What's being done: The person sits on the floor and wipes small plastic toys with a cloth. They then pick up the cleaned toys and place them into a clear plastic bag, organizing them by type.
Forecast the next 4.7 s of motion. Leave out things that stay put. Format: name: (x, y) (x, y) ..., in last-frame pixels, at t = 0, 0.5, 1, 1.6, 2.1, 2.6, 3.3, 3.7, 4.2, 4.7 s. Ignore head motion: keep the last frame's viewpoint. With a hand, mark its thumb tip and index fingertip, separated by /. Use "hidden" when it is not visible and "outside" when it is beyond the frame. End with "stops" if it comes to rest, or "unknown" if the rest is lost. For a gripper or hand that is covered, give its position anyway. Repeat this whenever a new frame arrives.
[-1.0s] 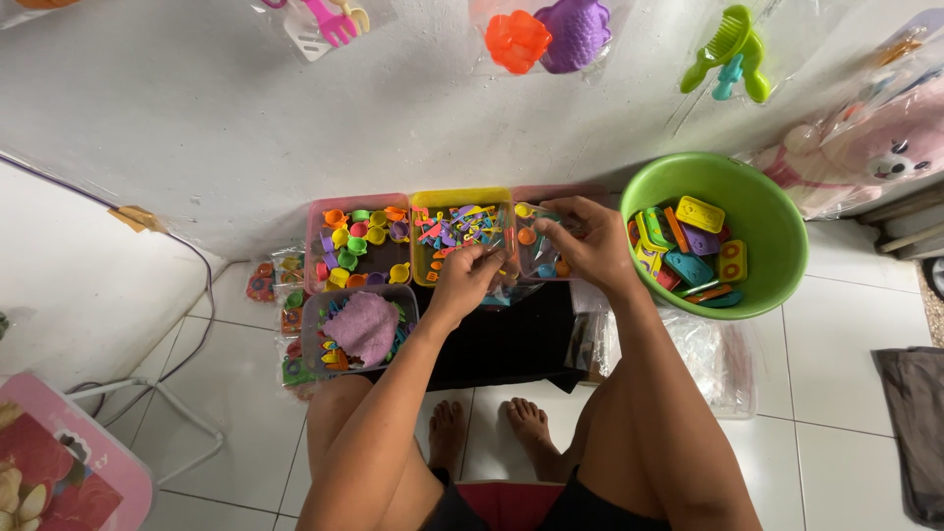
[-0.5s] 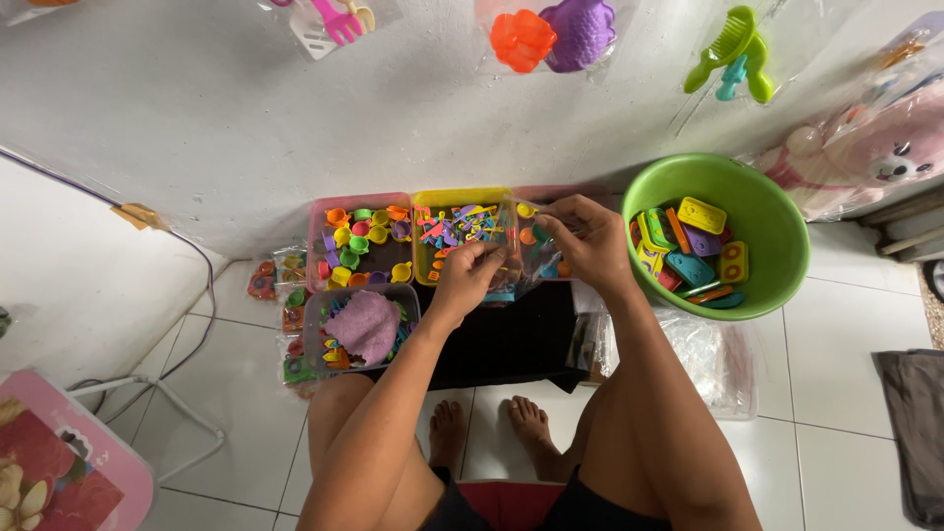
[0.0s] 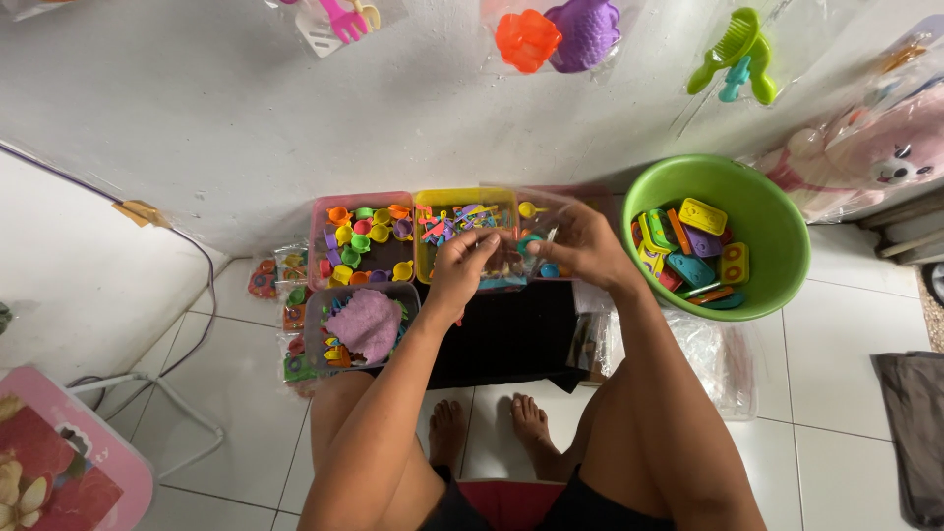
clear plastic bag with blue toy stove and teal cup: (519, 239) (526, 233) (528, 229) (528, 218) (481, 195) (463, 186) (467, 187) (482, 190) (449, 177) (460, 191)
small red toy cup: (459, 320) (459, 320) (459, 320) (459, 320) (459, 320) (459, 320) (459, 320) (459, 320) (459, 320) (498, 317)
left hand: (501, 237)/(514, 235) (524, 284)/(514, 225) (520, 286)/(523, 262) (522, 277)/(525, 254) (508, 252)/(503, 227) (501, 244)/(494, 219) (488, 232)/(490, 227) (498, 236)/(499, 225) (464, 218)/(464, 203) (462, 263)/(465, 222)
right hand: (512, 249)/(535, 223) (533, 227)/(535, 221) (544, 210)/(541, 209) (533, 215)/(533, 211) (524, 246)/(526, 230) (515, 253)/(530, 241) (512, 247)/(523, 222) (517, 234)/(525, 226) (507, 278)/(510, 278) (458, 324)/(454, 316)

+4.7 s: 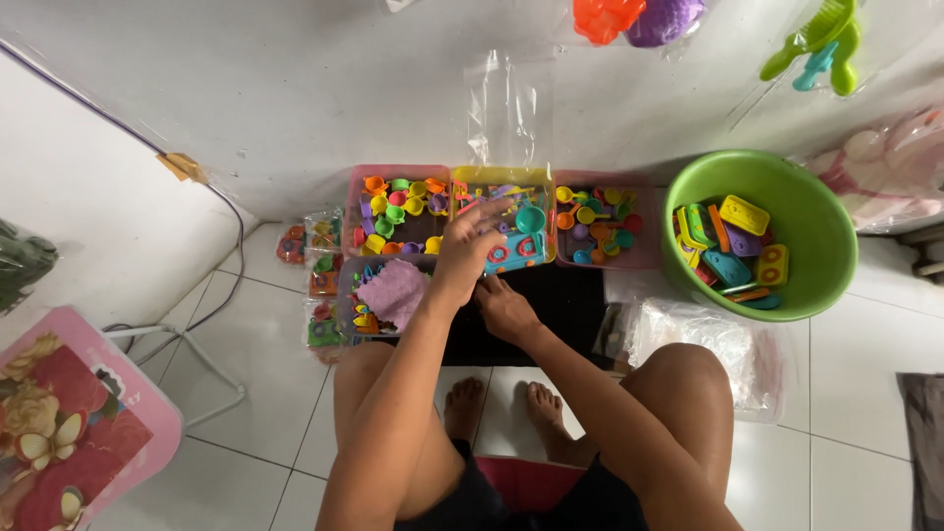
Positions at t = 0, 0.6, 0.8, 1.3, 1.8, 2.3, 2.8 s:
clear plastic bag with blue toy stove and teal cup: (510, 168) (537, 244) (551, 308) (576, 322) (596, 292) (608, 264) (601, 266)
small red toy cup: (538, 295) (585, 297) (637, 299) (661, 266) (679, 226) (711, 194) (697, 189)
left hand: (505, 242)/(512, 200) (529, 306)/(539, 268) (535, 347)/(545, 316) (545, 349)/(565, 344) (573, 304)/(579, 314) (585, 280)/(584, 280) (568, 284)/(577, 292)
right hand: (484, 304)/(481, 296) (580, 286)/(596, 296) (630, 277)/(649, 278) (646, 223)/(637, 225) (626, 216)/(635, 200) (659, 191)/(664, 180) (645, 204)/(648, 182)

